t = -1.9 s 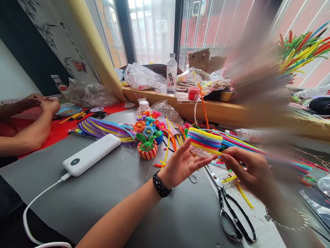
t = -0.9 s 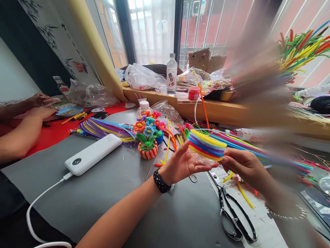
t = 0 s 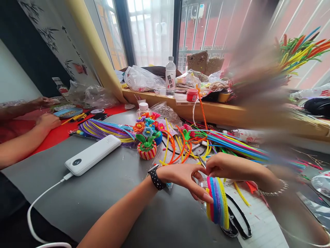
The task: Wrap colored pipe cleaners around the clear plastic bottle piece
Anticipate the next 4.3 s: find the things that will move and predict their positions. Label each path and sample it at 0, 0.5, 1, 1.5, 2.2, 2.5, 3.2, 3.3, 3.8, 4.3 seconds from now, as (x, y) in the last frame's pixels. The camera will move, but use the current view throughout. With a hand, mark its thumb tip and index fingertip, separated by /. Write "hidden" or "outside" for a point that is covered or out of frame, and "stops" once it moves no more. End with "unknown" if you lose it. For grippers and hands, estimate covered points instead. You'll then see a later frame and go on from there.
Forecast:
clear plastic bottle piece wrapped in colored pipe cleaners: (215, 201) (193, 195) (200, 176) (192, 151) (195, 146) (195, 147) (195, 145) (198, 145) (192, 143) (192, 141)
yellow pipe cleaner: (208, 205) (184, 195) (196, 168) (199, 149) (201, 155) (201, 155) (204, 167) (204, 170) (225, 131) (234, 123)
left hand: (209, 213)/(216, 181) (189, 191)/(196, 187) (201, 190)/(195, 170) (198, 160)/(188, 149) (201, 156)/(185, 143) (203, 157)/(186, 144) (201, 155)/(188, 141) (202, 155)/(190, 142) (190, 151)/(193, 132) (194, 156)/(189, 129)
right hand: (214, 175)/(212, 180) (198, 170)/(198, 173) (199, 152)/(199, 157) (209, 154)/(209, 157) (209, 162)/(210, 165) (208, 163)/(210, 166) (210, 180)/(214, 187) (208, 185)/(215, 193) (254, 139)/(250, 151) (281, 125)/(271, 135)

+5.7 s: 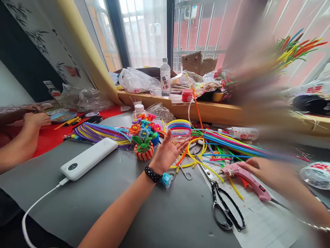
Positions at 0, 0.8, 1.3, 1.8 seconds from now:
clear plastic bottle piece wrapped in colored pipe cleaners: (179, 132) (181, 134) (187, 143) (195, 151)
left hand: (171, 130)/(182, 130) (176, 131)/(187, 135) (193, 145)/(194, 140) (204, 159)/(205, 148)
right hand: (236, 161)/(247, 165) (236, 173)/(246, 176) unknown

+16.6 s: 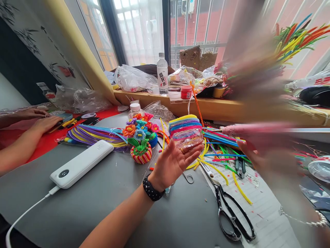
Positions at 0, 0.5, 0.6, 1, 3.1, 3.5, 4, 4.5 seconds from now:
clear plastic bottle piece wrapped in colored pipe cleaners: (186, 132) (180, 129) (181, 129) (180, 129) (183, 133) (181, 129) (194, 139) (193, 140)
yellow pipe cleaner: (209, 165) (208, 165) (208, 165) (208, 164) (212, 178) (223, 164) (226, 160) (247, 146)
left hand: (175, 136)/(195, 137) (173, 134)/(187, 131) (174, 134)/(187, 131) (174, 134)/(186, 133) (172, 141)/(195, 134) (174, 139)/(191, 136) (186, 148)/(202, 143) (189, 151)/(196, 148)

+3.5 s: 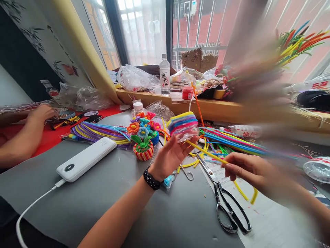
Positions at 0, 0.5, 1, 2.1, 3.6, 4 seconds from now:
clear plastic bottle piece wrapped in colored pipe cleaners: (184, 127) (195, 136) (195, 137) (204, 156) stops
yellow pipe cleaner: (222, 161) (225, 157) (244, 144) (228, 160) (219, 160) (219, 160)
left hand: (177, 136)/(193, 134) (188, 144)/(203, 141) (190, 147)/(197, 145) (193, 141)/(206, 140) (195, 145)/(207, 143) (198, 147)/(209, 144)
right hand: (223, 166)/(222, 173) (221, 159)/(219, 162) (263, 150)/(252, 144) (243, 172)/(238, 167) (227, 165)/(227, 161) (225, 163)/(224, 158)

